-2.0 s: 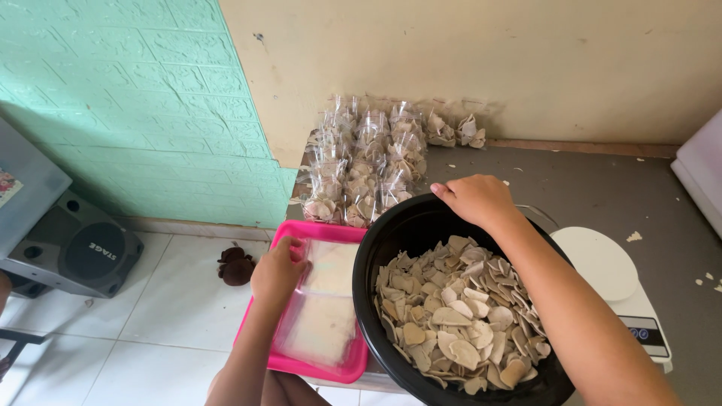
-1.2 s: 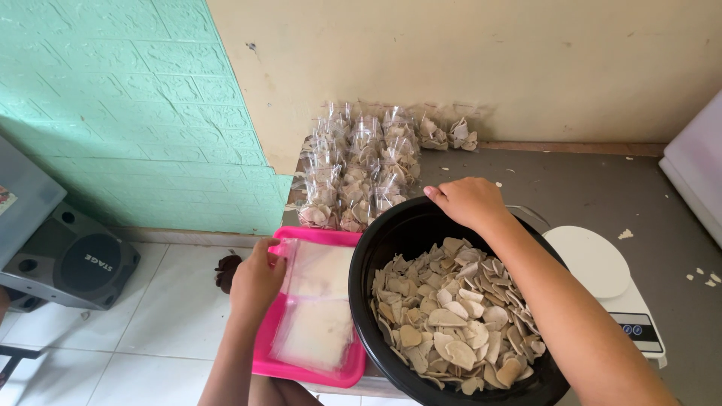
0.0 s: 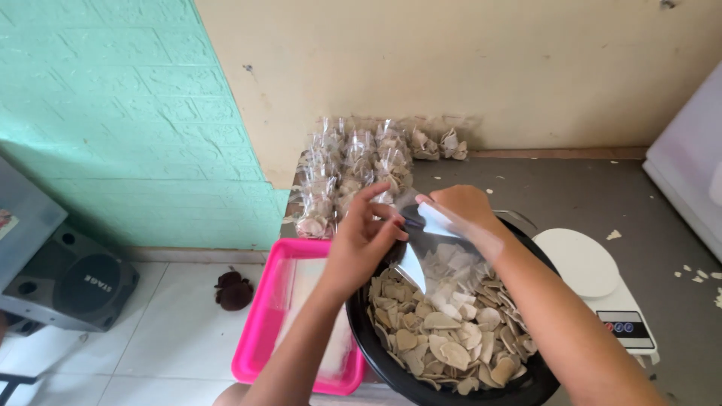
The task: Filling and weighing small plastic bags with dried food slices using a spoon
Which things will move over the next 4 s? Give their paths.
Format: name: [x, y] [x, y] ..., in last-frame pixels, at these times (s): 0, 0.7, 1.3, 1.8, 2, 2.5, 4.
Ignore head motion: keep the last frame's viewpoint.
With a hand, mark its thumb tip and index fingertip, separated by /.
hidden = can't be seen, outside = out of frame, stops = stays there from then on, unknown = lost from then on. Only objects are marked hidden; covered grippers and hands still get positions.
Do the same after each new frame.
small clear plastic bag: [442, 254] [427, 284] [408, 266] [406, 266] [404, 266] [412, 262] [410, 248]
metal spoon: hidden hidden [449, 189] [435, 216] [429, 237] [424, 244] [424, 235]
left hand: [395, 224]/[386, 185] [412, 256]/[416, 257] [403, 237]/[398, 242] [404, 238]/[397, 239] [403, 236]/[398, 236] [398, 236]/[391, 204] [391, 224]/[393, 206]
right hand: [414, 194]/[431, 211] [445, 171]/[440, 167] [519, 139]/[495, 151] [479, 155]/[459, 172] [454, 169]/[439, 188] [434, 180]/[422, 201] [443, 176]/[427, 187]

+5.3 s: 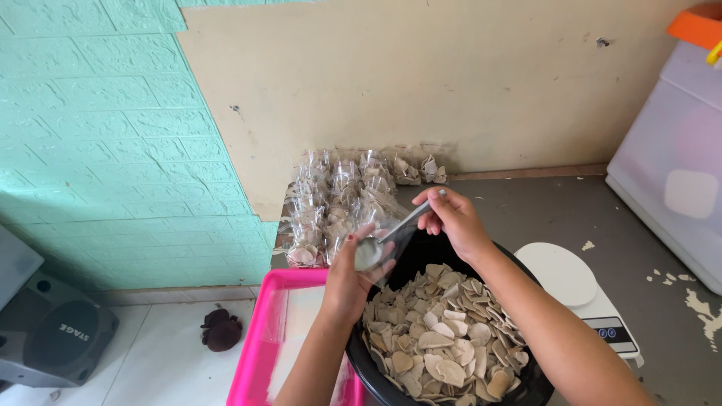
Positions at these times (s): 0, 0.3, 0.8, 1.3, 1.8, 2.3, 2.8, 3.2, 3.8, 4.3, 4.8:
metal spoon: [393, 232] [388, 237] [394, 220] [399, 231] [436, 208] [457, 222] [450, 234] [445, 243] [437, 256] [428, 246] [434, 245]
left hand: [353, 236]/[372, 225] [335, 234]/[358, 221] [348, 232]/[374, 222] [347, 232]/[375, 224] [347, 233]/[378, 225] [345, 233]/[377, 225] stops
right hand: [431, 190]/[417, 198] [427, 194]/[414, 202] [444, 184]/[427, 189] [443, 185]/[426, 195] [492, 169]/[470, 182] [478, 174]/[468, 188] [408, 244]/[421, 255] [432, 214]/[443, 219] [424, 214]/[436, 229] [426, 220]/[427, 226] [441, 203]/[436, 219]

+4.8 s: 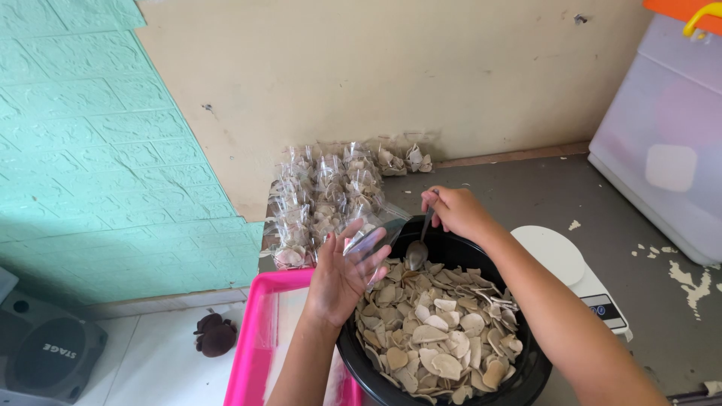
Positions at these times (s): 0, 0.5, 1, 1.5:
right hand: [428, 193]/[424, 209] [418, 201]/[415, 219] [426, 204]/[421, 219] [419, 208]/[418, 228]

